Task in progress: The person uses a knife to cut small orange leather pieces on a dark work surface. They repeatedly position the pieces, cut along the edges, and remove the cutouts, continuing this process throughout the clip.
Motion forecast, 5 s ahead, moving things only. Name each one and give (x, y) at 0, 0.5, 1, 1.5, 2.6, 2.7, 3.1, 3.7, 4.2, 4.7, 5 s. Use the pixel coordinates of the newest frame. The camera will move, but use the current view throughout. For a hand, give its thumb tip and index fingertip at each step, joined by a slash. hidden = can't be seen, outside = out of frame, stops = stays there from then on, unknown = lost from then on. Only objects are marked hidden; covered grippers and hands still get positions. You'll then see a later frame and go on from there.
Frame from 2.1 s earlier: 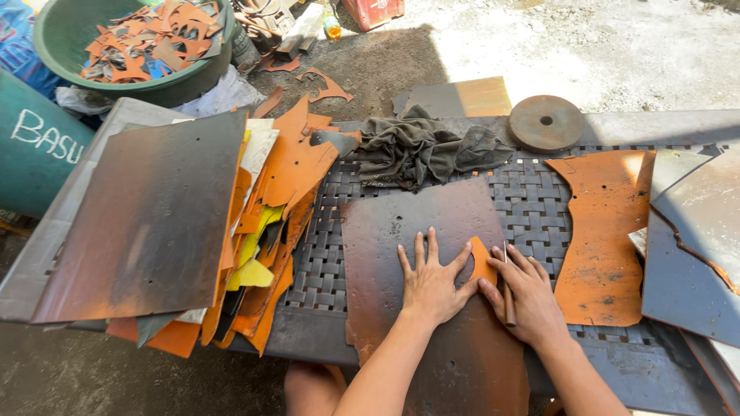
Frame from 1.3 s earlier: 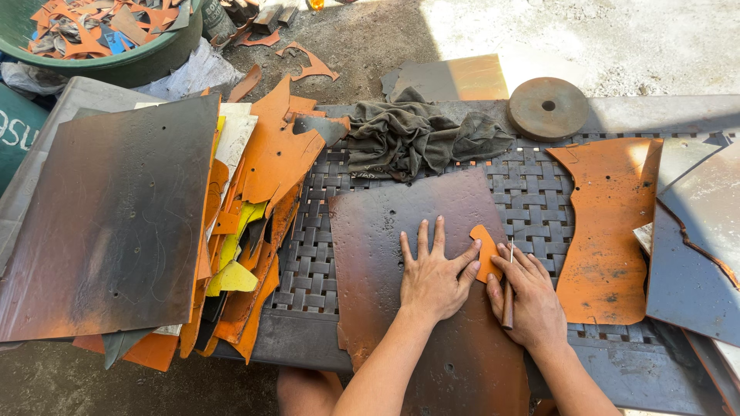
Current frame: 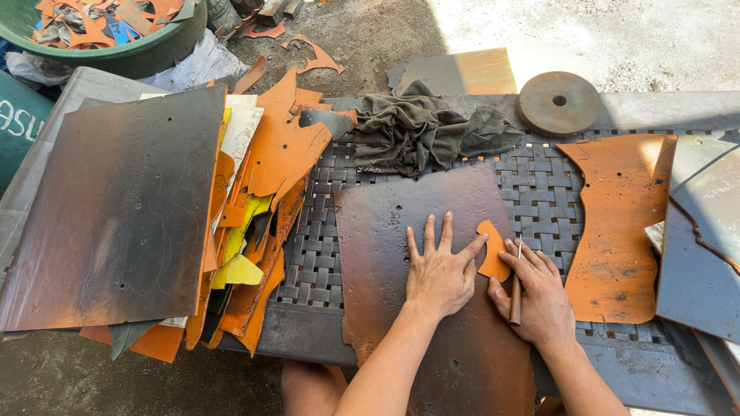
small curved orange template piece: (494, 250) (494, 248) (494, 249) (493, 251) (496, 238) (497, 237) (498, 233) (508, 276) (497, 272) (488, 269) (487, 269)
pointed knife with brown handle: (517, 289) (517, 289) (517, 288) (514, 291) (544, 225) (545, 226) (528, 299) (525, 322) (597, 317) (488, 214) (485, 217)
left hand: (473, 260)/(486, 235) (472, 262)/(486, 237) (471, 262)/(486, 237) (478, 264)/(485, 237) (494, 274)/(494, 267) (490, 278)/(489, 271) (494, 268)/(490, 263) (498, 280)/(496, 261) (503, 261)/(505, 259) (504, 276)/(503, 279) (505, 276)/(504, 281)

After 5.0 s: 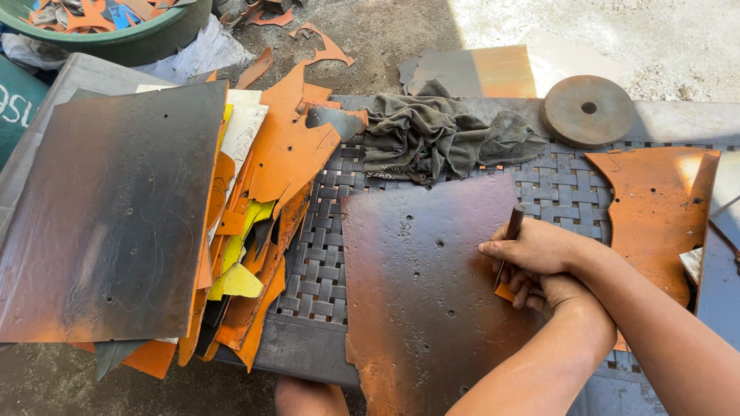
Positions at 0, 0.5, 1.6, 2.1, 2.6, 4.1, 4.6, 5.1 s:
small curved orange template piece: (505, 290) (509, 290) (508, 272) (439, 349) (431, 360) (426, 372) (409, 318) (404, 349)
pointed knife with brown handle: (509, 238) (497, 237) (542, 194) outside outside outside (466, 388) (481, 394)
dark reddish-brown sheet with small holes: (449, 310) (449, 310) (449, 310) (449, 310) (468, 333) (491, 344) (482, 343) (482, 343)
left hand: (525, 300)/(523, 304) (525, 299)/(525, 305) (533, 300)/(525, 300) (453, 401)/(429, 357) (432, 406)/(416, 363) (420, 401)/(415, 355) (418, 356)/(386, 297) (402, 390)/(395, 363)
right hand: (483, 247)/(499, 266) (477, 252)/(499, 254) (514, 193)/(522, 215) (575, 400)/(582, 392) outside outside/(457, 384) (433, 389)/(438, 356) (448, 377)/(454, 361)

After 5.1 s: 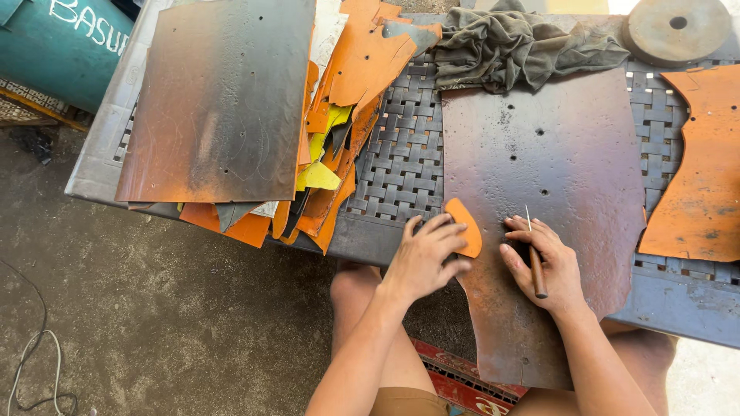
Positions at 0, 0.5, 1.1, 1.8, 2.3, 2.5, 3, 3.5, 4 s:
pointed knife with brown handle: (535, 260) (505, 252) (499, 250) (499, 247) (499, 247) (499, 249) (527, 184) (504, 186) (531, 290)
left hand: (463, 259)/(457, 238) (473, 240)/(458, 206) (469, 239)/(451, 204) (448, 233)/(455, 214) (450, 230)/(456, 211) (468, 240)/(454, 212) (469, 245)/(465, 215) (470, 243)/(466, 215) (470, 238)/(467, 212)
right hand: (506, 247)/(511, 236) (478, 255)/(482, 229) (478, 246)/(475, 225) (477, 245)/(479, 222) (477, 246)/(478, 223) (478, 246)/(479, 223) (500, 177)/(488, 190) (477, 177)/(473, 192) (507, 257)/(500, 261)

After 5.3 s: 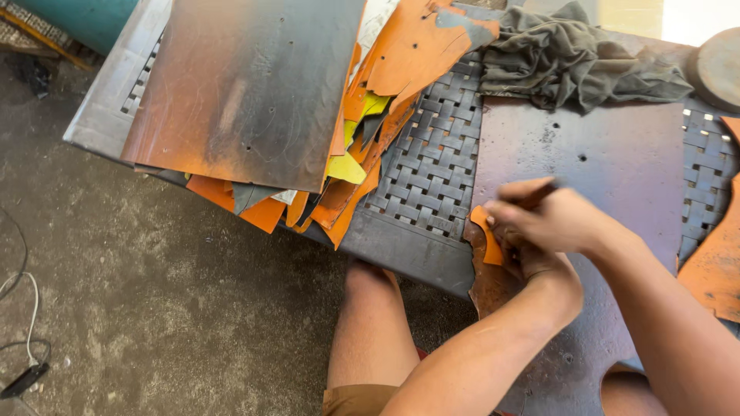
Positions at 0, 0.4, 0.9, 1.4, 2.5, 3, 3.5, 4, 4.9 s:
small curved orange template piece: (488, 233) (490, 257) (496, 259) (495, 248) (492, 248) (491, 271) (502, 283) (500, 283) (521, 262)
pointed knife with brown handle: (528, 201) (488, 218) (470, 227) (479, 184) (530, 165) (642, 310) (637, 316) stops
left hand: (525, 278)/(517, 269) (525, 282)/(517, 271) (519, 285)/(513, 274) (514, 274)/(507, 259) (515, 269)/(506, 242) (490, 304)/(466, 254) (459, 283)/(477, 249) (486, 300)/(474, 276) (510, 288)/(508, 248)
right hand: (494, 208)/(507, 219) (460, 233)/(475, 241) (467, 241)/(460, 227) (452, 193)/(476, 205) (500, 165)/(498, 182) (632, 278)/(632, 275) (625, 285)/(628, 282) (620, 285)/(625, 282) (615, 283)/(618, 281)

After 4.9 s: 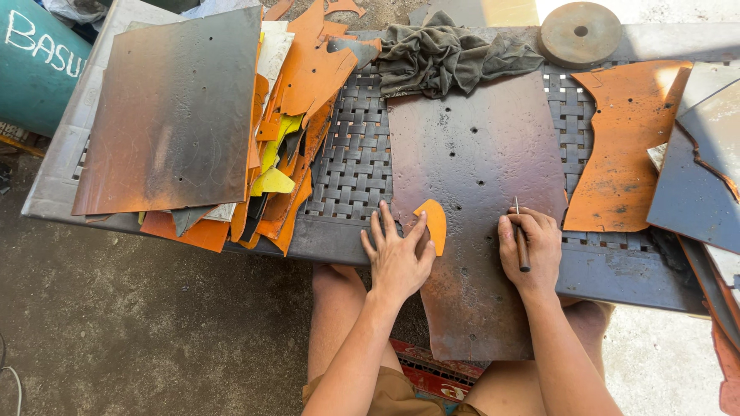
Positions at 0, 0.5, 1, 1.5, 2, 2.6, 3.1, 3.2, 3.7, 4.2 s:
small curved orange template piece: (435, 223) (444, 209) (445, 207) (426, 198) (426, 198) (427, 199) (427, 199) (427, 198) (428, 200) (440, 200)
pointed knife with brown handle: (521, 240) (519, 241) (502, 234) (508, 241) (470, 245) (464, 254) (472, 212) (468, 210) (479, 252) (474, 233)
left hand: (430, 246)/(424, 214) (438, 228)/(432, 199) (433, 225)/(409, 193) (431, 219)/(421, 193) (434, 219)/(423, 194) (435, 222)/(423, 195) (433, 222)/(422, 195) (433, 222)/(422, 194) (434, 223)/(423, 197) (441, 221)/(438, 201)
right hand: (502, 219)/(507, 218) (500, 220)/(506, 219) (483, 218)/(482, 204) (474, 230)/(470, 223) (457, 234)/(463, 221) (458, 249)/(461, 233) (453, 210)/(464, 194) (452, 204)/(460, 192) (464, 250)/(465, 242) (453, 247)/(459, 206)

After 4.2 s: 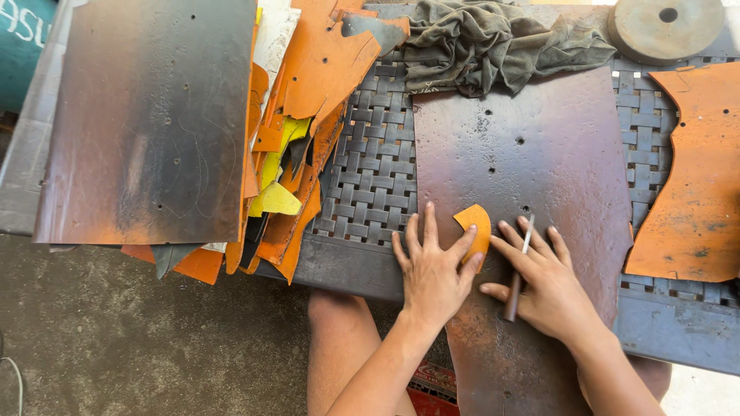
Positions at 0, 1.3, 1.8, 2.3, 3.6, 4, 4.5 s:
pointed knife with brown handle: (518, 276) (516, 268) (532, 263) (516, 269) (482, 174) (510, 162) (532, 176)
left hand: (477, 256)/(474, 231) (445, 254)/(465, 229) (446, 255)/(464, 229) (447, 255)/(463, 228) (498, 286)/(489, 279) (497, 284)/(487, 275) (489, 271)/(483, 270)
right hand: (490, 289)/(500, 239) (478, 281)/(493, 238) (489, 275)/(508, 229) (477, 280)/(492, 239) (453, 179)/(459, 202) (479, 165)/(487, 190) (493, 176)/(493, 198)

